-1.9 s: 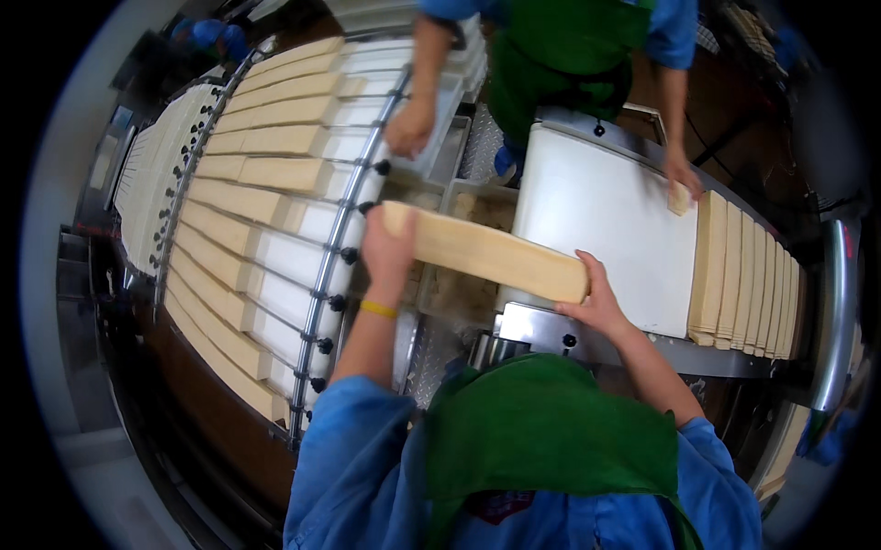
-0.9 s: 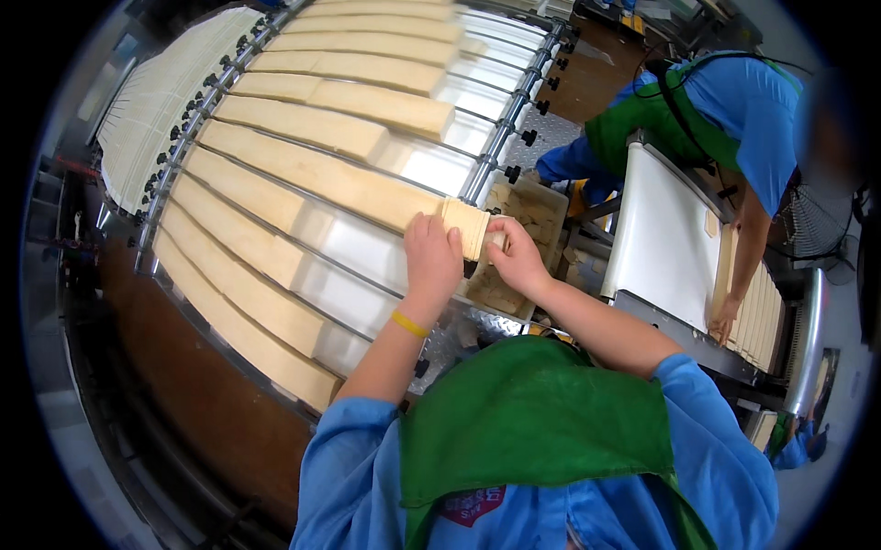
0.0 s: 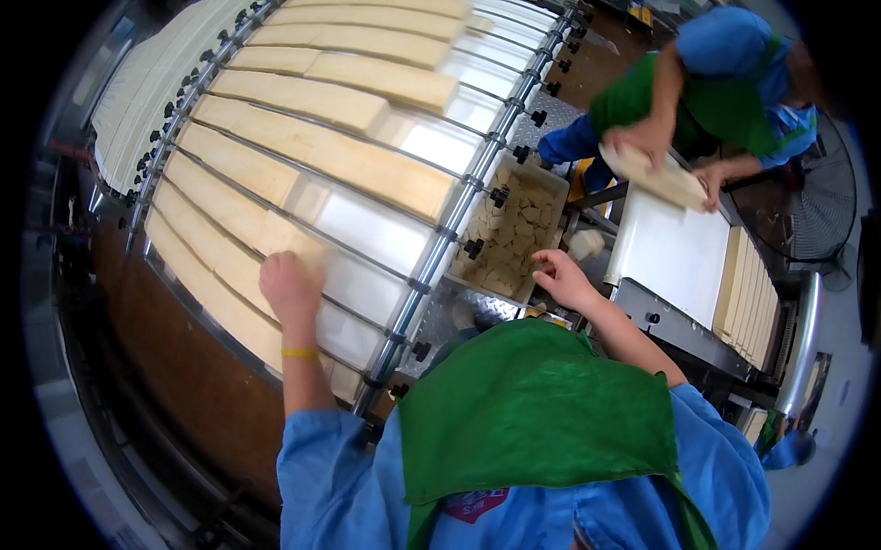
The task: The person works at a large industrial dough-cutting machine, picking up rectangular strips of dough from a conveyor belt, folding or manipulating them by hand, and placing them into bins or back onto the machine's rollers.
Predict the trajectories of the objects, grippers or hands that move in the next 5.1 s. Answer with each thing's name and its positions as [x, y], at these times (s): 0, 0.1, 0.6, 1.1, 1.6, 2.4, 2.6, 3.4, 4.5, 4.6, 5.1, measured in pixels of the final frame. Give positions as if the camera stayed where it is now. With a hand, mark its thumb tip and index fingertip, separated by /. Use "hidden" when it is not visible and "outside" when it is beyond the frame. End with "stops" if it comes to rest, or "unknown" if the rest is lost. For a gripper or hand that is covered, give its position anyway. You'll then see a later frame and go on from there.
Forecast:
long layered dough strip: hidden hidden [731, 277] [731, 277] [731, 270] [705, 250] [670, 241] [470, 263] [329, 204] [319, 188] [319, 188]
small dough offcut: hidden hidden hidden hidden hidden hidden hidden [566, 294] [467, 264] [505, 253] [534, 228]
left hand: [321, 272]/[295, 253] [313, 266]/[287, 251] [466, 240]/[462, 228] [598, 251]/[596, 241] [701, 233]/[705, 226] [686, 203]/[681, 177] [633, 203]/[612, 176] [341, 202]/[344, 213] [417, 257]/[412, 229] [417, 256]/[424, 238] [408, 251]/[418, 238]
right hand: [536, 274]/[536, 256] [539, 283]/[538, 267] [632, 289]/[629, 282] [700, 327]/[703, 332] [691, 324]/[698, 327] [686, 307]/[686, 301] [667, 299]/[677, 274] [565, 306]/[563, 268] [472, 267]/[467, 230] [510, 259]/[511, 223] [575, 287]/[572, 276]

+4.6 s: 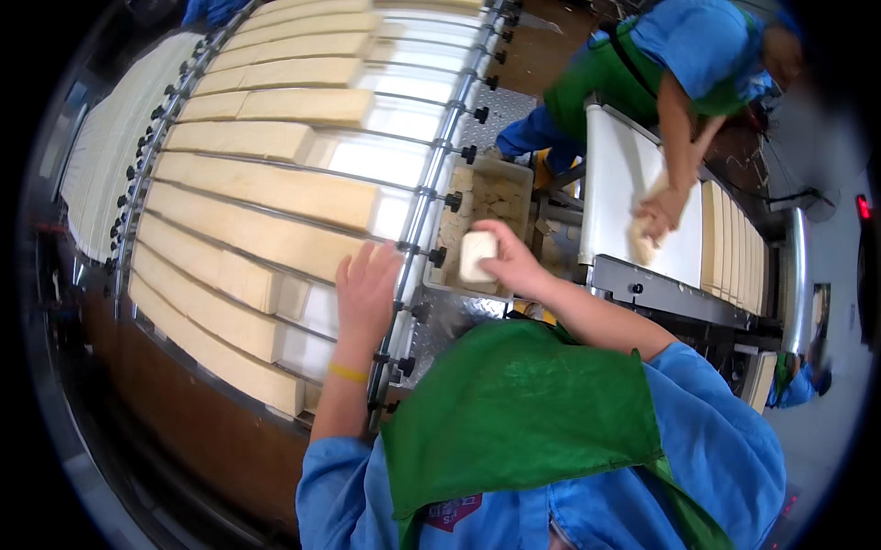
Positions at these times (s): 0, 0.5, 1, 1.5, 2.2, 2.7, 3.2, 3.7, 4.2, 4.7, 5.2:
long layered dough strip: hidden hidden [706, 235] [706, 235] [704, 235] [667, 213] [630, 210] [470, 178] [391, 163] [339, 143] [329, 139]
small dough offcut: [478, 257] [503, 226] hidden hidden hidden hidden hidden hidden hidden hidden hidden
small dough offcut: hidden hidden hidden hidden hidden hidden hidden [566, 204] [492, 179] [453, 179] [477, 199]
small square dough stack: hidden hidden hidden hidden hidden hidden hidden hidden hidden [430, 166] [389, 196]
left hand: [390, 277]/[393, 258] [381, 273]/[388, 259] [387, 257]/[377, 232] [560, 237]/[562, 226] [696, 200]/[696, 181] [645, 170]/[630, 142] [585, 182]/[552, 165] [347, 143]/[344, 155] [321, 150]/[313, 153] [421, 168]/[416, 162] [405, 209]/[375, 184]
right hand: [483, 263]/[478, 227] [555, 277]/[549, 266] [661, 287]/[662, 282] [685, 284]/[694, 287] [678, 294]/[688, 293] [662, 276]/[665, 267] [646, 261]/[655, 226] [561, 214]/[562, 179] [486, 192]/[482, 176] [448, 188]/[448, 169] [475, 214]/[476, 189]

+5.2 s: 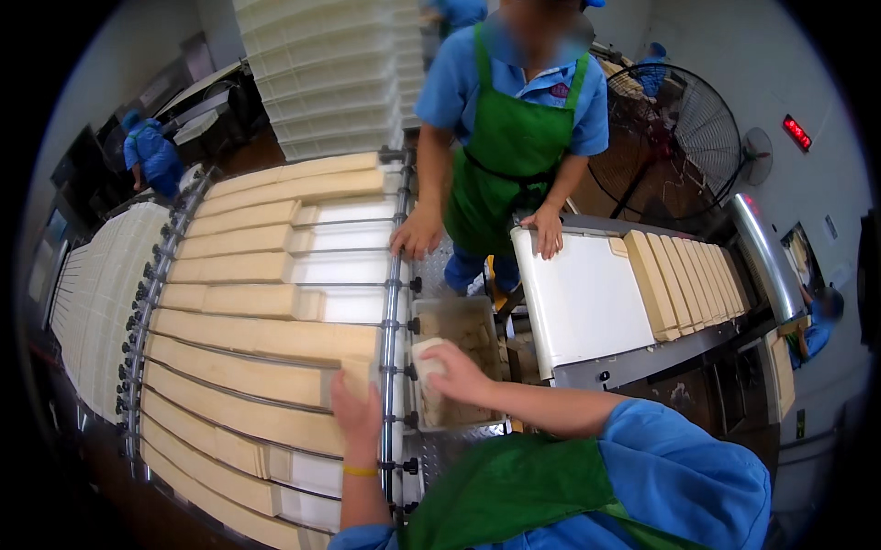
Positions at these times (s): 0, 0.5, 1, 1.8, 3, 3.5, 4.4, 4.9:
long layered dough strip: [651, 285] [651, 285] [651, 285] [651, 285] [606, 287] [567, 332] [358, 488] [307, 479]
small square dough stack: [357, 377] [324, 386] hidden hidden hidden hidden hidden hidden
small dough offcut: hidden hidden hidden hidden hidden hidden [451, 480] [382, 474]
left hand: [372, 384]/[342, 369] [342, 395]/[325, 388] [330, 385]/[318, 369] [488, 336]/[484, 331] [546, 273]/[522, 264] [473, 338]/[436, 337] [276, 444]/[277, 451] [300, 462]/[286, 457]
right hand: [432, 374]/[426, 353] [505, 396]/[502, 382] [516, 398]/[512, 391] [638, 343]/[642, 339] [615, 352]/[612, 330] [595, 360]/[587, 325] [451, 492]/[431, 463] [386, 479]/[370, 453]

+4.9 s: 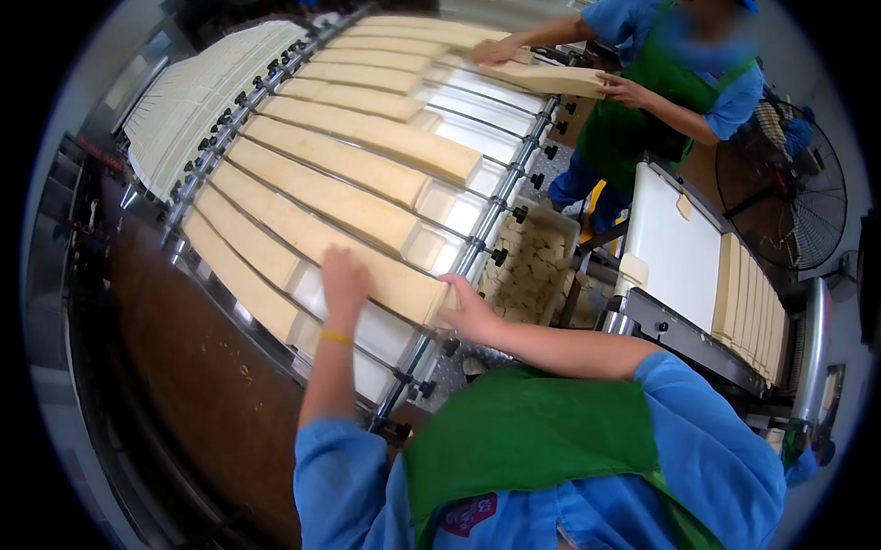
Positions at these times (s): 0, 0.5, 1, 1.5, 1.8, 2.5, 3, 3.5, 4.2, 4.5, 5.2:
long layered dough strip: [374, 272] [363, 253] [353, 244] stops
long layered dough strip: hidden [730, 288] [730, 288] [730, 288] [730, 288] [730, 288] [736, 278] [744, 275] [700, 267] [661, 266] [411, 354]
small dough offcut: [446, 305] [497, 306] [451, 299] [489, 317] [559, 284] hidden hidden hidden hidden hidden hidden
left hand: [366, 263]/[355, 252] [437, 306]/[433, 286] [432, 305]/[439, 300] [437, 311]/[446, 294] [427, 299]/[435, 287] [420, 288]/[424, 285] [636, 245]/[638, 242] [711, 255]/[713, 232] [624, 246]/[597, 228] [529, 219]/[496, 208] [322, 292]/[313, 285]
right hand: [447, 312]/[446, 280] [501, 307]/[498, 274] [464, 324]/[449, 294] [499, 309]/[497, 300] [561, 305]/[563, 295] [678, 345]/[686, 341] [682, 335]/[689, 334] [681, 341]/[686, 339] [671, 323]/[681, 292] [648, 316]/[649, 281] [474, 387]/[456, 352]

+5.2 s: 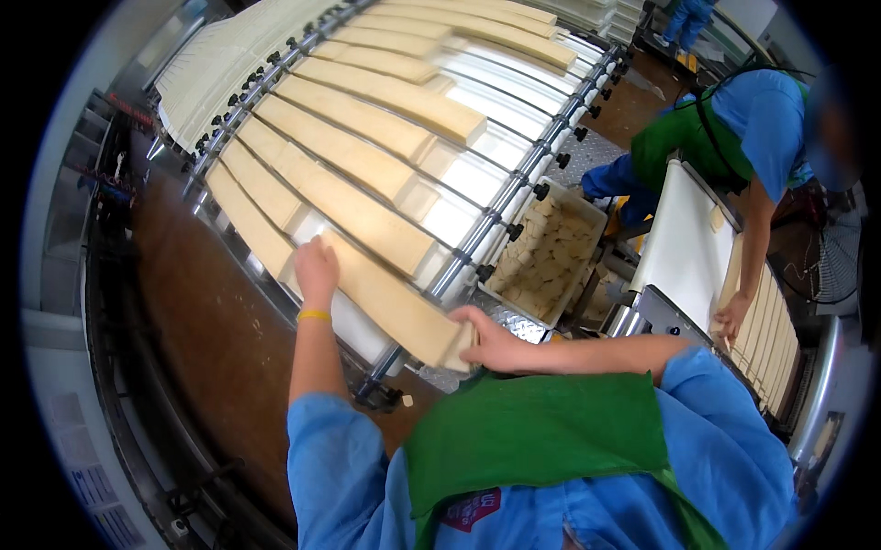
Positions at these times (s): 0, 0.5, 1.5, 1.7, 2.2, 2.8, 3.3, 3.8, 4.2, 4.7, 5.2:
long layered dough strip: [392, 305] [344, 262] [494, 258] hidden hidden hidden hidden hidden hidden hidden hidden
long layered dough strip: hidden hidden [736, 296] [736, 296] [737, 293] [718, 282] [680, 271] [485, 304] [381, 352] [342, 325] [310, 295]
small dough offcut: [463, 346] [423, 313] hidden hidden hidden hidden hidden hidden hidden hidden hidden
small dough offcut: hidden hidden hidden hidden hidden hidden hidden [573, 328] [463, 392] [407, 374] [387, 354]
left hand: [328, 249]/[320, 241] [397, 312]/[388, 293] [631, 288]/[635, 283] [657, 282]/[661, 278] [726, 263]/[730, 257] [708, 240]/[700, 212] [627, 231]/[608, 206] [363, 248]/[350, 246] [307, 275]/[308, 285] [297, 271]/[290, 261] [373, 357]/[372, 341]
right hand: [463, 354]/[449, 317] [427, 315]/[420, 287] [706, 364]/[712, 365] [706, 345]/[711, 346] [698, 350]/[702, 348] [692, 341]/[699, 330] [687, 324]/[702, 291] [567, 339]/[561, 300] [465, 403]/[445, 367] [407, 383]/[396, 345] [389, 360]/[382, 325]

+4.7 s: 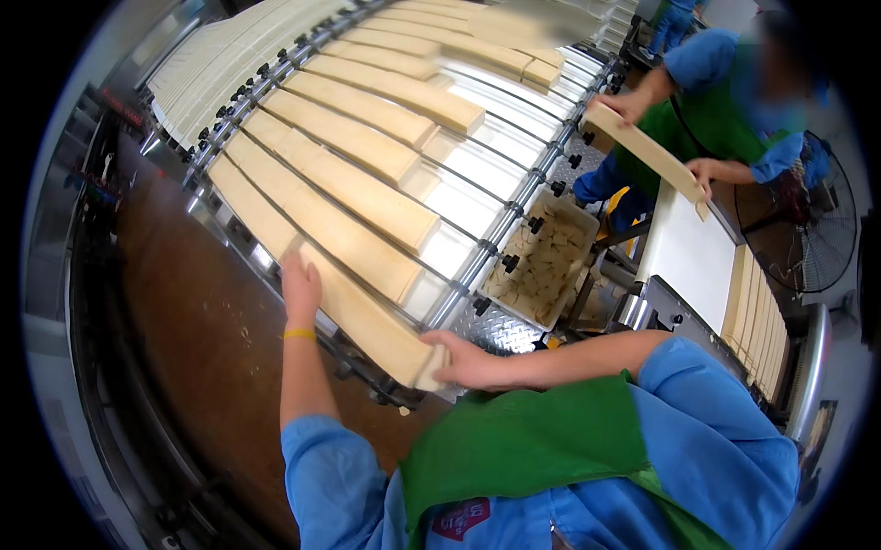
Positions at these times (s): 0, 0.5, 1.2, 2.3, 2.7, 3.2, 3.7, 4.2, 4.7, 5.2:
long layered dough strip: [363, 318] [334, 284] [333, 261] [333, 261] hidden hidden hidden hidden hidden hidden
long layered dough strip: hidden hidden hidden [743, 297] [743, 297] [737, 301] [704, 255] [667, 237] [542, 190] [497, 154]
small dough offcut: [432, 367] [408, 348] [547, 272] hidden hidden hidden hidden hidden hidden hidden
left hand: [310, 264]/[302, 255] [395, 351]/[396, 333] [395, 353]/[404, 339] [630, 298]/[637, 294] [715, 277]/[719, 276] [733, 274]/[736, 253] [677, 219]/[663, 190] [623, 202]/[598, 185] [443, 147]/[433, 157] [483, 173]/[473, 163]
right hand: [433, 376]/[420, 338] [411, 354]/[402, 319] [556, 300]/[563, 283] [713, 348]/[716, 354] [707, 342]/[713, 347] [704, 348]/[714, 351] [692, 316]/[701, 303] [675, 296]/[689, 265] [606, 240]/[606, 216] [547, 219]/[548, 207]

